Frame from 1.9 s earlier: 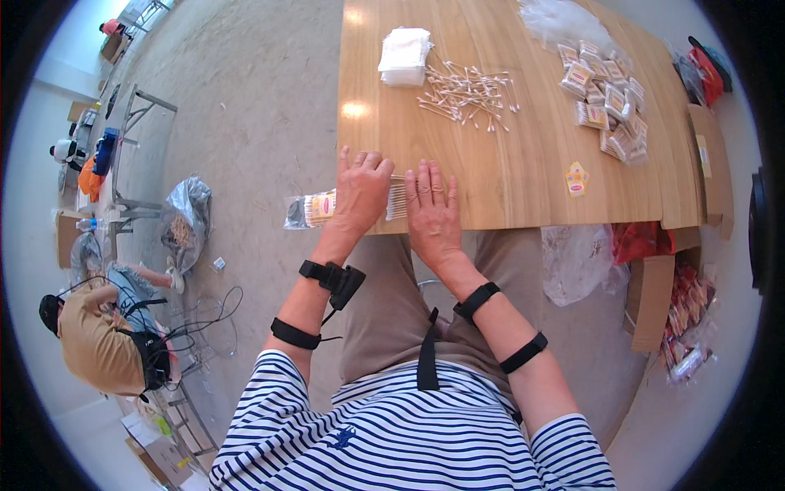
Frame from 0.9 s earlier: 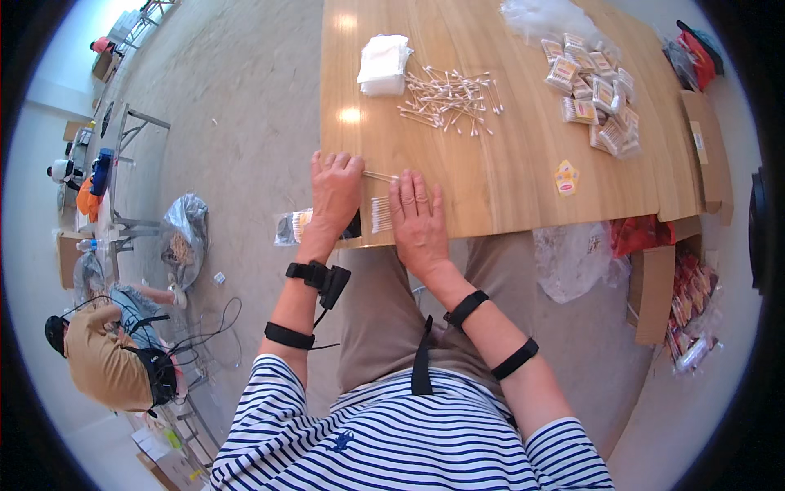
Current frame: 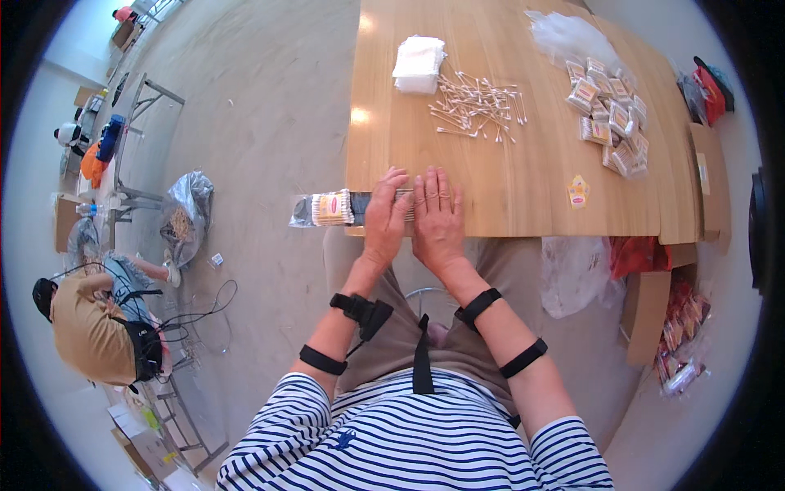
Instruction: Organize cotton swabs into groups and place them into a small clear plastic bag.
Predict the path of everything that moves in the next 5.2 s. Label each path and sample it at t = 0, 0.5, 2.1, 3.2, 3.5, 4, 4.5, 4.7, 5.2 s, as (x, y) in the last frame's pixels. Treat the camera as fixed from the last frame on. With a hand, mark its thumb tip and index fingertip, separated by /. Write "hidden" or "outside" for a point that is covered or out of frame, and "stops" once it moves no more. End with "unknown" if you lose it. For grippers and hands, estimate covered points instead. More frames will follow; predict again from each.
row of wooden cotton swabs: (408, 209) hidden (417, 200) (383, 206) (372, 206) (362, 207) stops
left hand: (407, 196)/(404, 179) (421, 186)/(418, 169) (325, 217)/(335, 222) (328, 199)/(332, 197) stops
right hand: (421, 217)/(421, 180) (408, 218)/(422, 177) (424, 238)/(429, 181) (388, 240)/(396, 185) (376, 242)/(381, 184) (365, 240)/(368, 183) (372, 242)/(363, 180) (372, 244)/(360, 184) unknown

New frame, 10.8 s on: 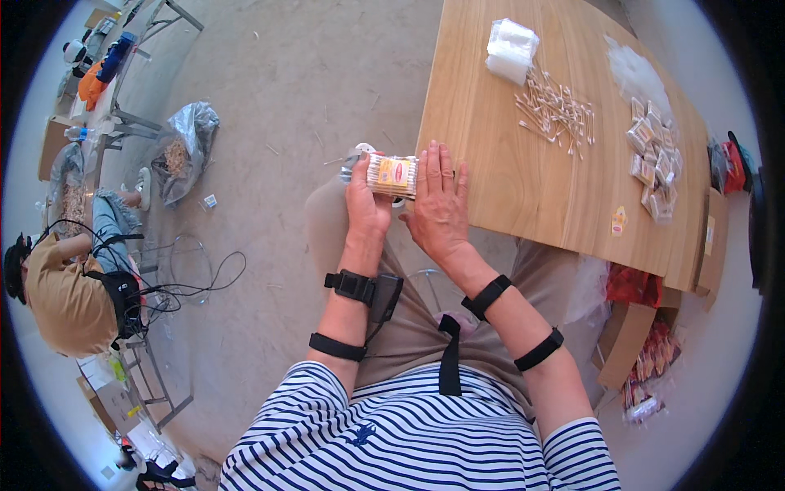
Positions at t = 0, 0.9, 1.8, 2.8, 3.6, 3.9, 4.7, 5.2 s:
small clear plastic bag with yellow label: (388, 173) (381, 174) (382, 175) (351, 170) (375, 200) (415, 221) (451, 236) (460, 229)
left hand: (363, 157)/(375, 153) (385, 162)/(384, 156) (375, 156)/(374, 157) (352, 156)/(355, 153) (369, 172)/(374, 173) (414, 194)/(418, 191) (460, 212)/(464, 210) (465, 213)/(469, 200)

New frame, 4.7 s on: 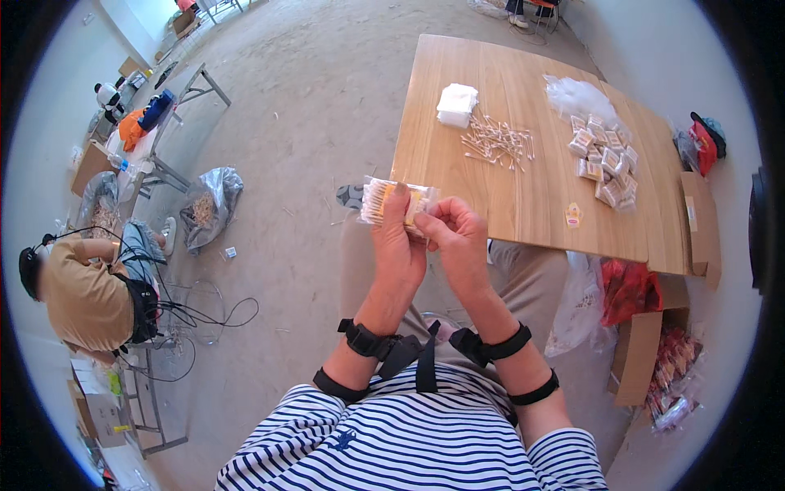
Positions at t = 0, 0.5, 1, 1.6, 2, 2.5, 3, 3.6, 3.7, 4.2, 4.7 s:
small clear plastic bag with yellow label: (397, 205) (405, 203) (456, 215) (465, 202) (466, 200) (465, 202) (459, 201) (456, 202) (456, 202) (466, 201) (467, 201)
left hand: (398, 185)/(405, 189) (404, 189)/(410, 187) (459, 208)/(459, 202) (452, 204)/(450, 197) (455, 203)/(455, 192) (457, 199)/(457, 194) (458, 207)/(460, 200) (455, 207)/(457, 200) (456, 205)/(457, 199) (461, 206)/(458, 201) (462, 196)/(464, 188)
right hand: (420, 215)/(425, 221) (435, 211)/(435, 217) (474, 211)/(474, 207) (468, 207)/(473, 202) (476, 203)/(480, 192) (477, 198)/(478, 194) (471, 195)/(471, 192) (464, 196)/(466, 193) (463, 197)/(465, 195) (480, 202)/(483, 196) (478, 199)/(479, 194)

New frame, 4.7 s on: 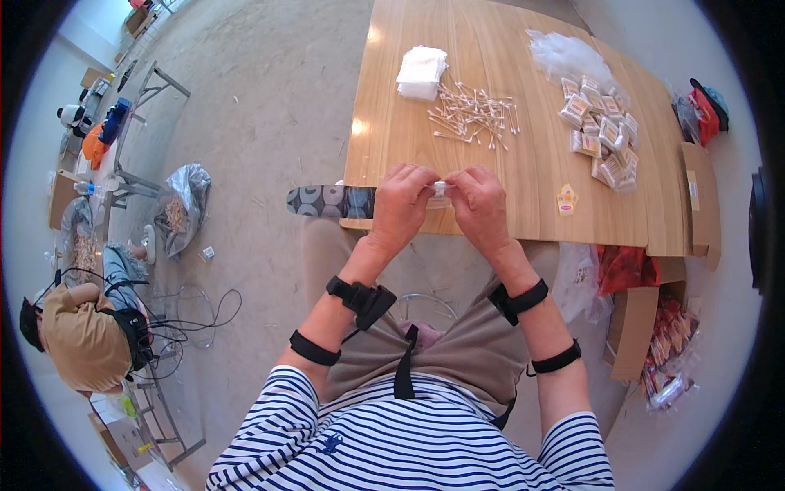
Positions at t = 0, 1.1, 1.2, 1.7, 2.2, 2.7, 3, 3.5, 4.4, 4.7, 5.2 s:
small clear plastic bag with yellow label: (438, 195) (439, 214) (438, 215) (438, 242) (437, 237) (428, 280) (439, 253) (430, 244) (436, 263) (437, 269) (437, 259)
left hand: (431, 188)/(433, 180) (422, 195)/(419, 187) (422, 198)/(418, 190) (435, 217)/(438, 209) (433, 236)/(438, 223) (420, 240)/(459, 263) (434, 245)/(432, 237) (431, 238)/(426, 229) (430, 235)/(435, 232) (435, 237)/(445, 234) (422, 235)/(417, 213)
right hand: (451, 190)/(452, 185) (460, 201)/(460, 201) (460, 203)/(461, 203) (452, 223)/(453, 225) (467, 227)/(471, 228) (452, 246)/(451, 245) (461, 237)/(462, 235) (458, 245)/(465, 242) (456, 244)/(460, 243) (454, 244)/(457, 241) (460, 242)/(467, 240)

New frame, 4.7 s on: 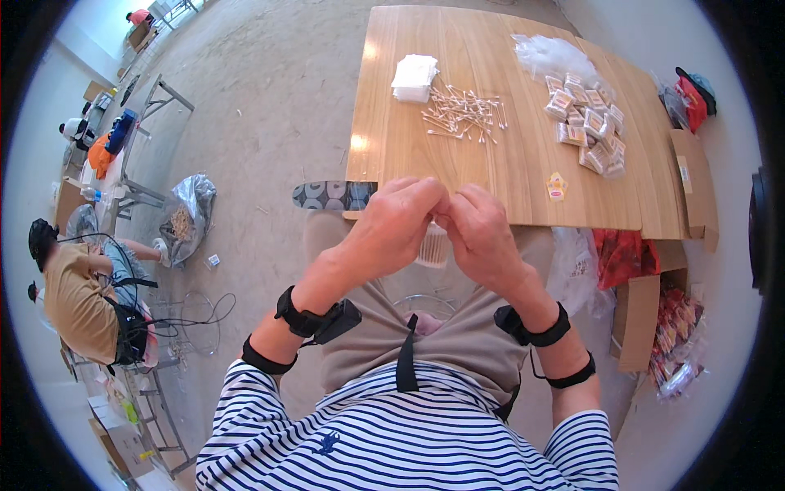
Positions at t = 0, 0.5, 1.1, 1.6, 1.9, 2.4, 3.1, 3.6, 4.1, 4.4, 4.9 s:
small clear plastic bag with yellow label: (432, 243) (431, 234) (423, 233) (422, 239) (423, 228) (423, 239) (433, 238) (430, 238) (429, 239) (434, 233) (439, 227)
left hand: (427, 212)/(435, 207) (416, 212)/(410, 191) (416, 218)/(408, 197) (422, 216)/(414, 198) (421, 209)/(414, 188) (413, 212)/(407, 195) (419, 214)/(419, 205) (427, 214)/(427, 198) (429, 215)/(427, 194) (415, 214)/(413, 197) (411, 211)/(409, 195)
right hand: (446, 221)/(449, 217) (452, 218)/(457, 216) (443, 221)/(448, 218) (442, 220)/(446, 218) (443, 217)/(449, 215) (438, 219)/(446, 217) (430, 233)/(441, 226) (428, 240)/(448, 233) (425, 242)/(443, 233) (433, 238)/(449, 231) (440, 232)/(457, 225)

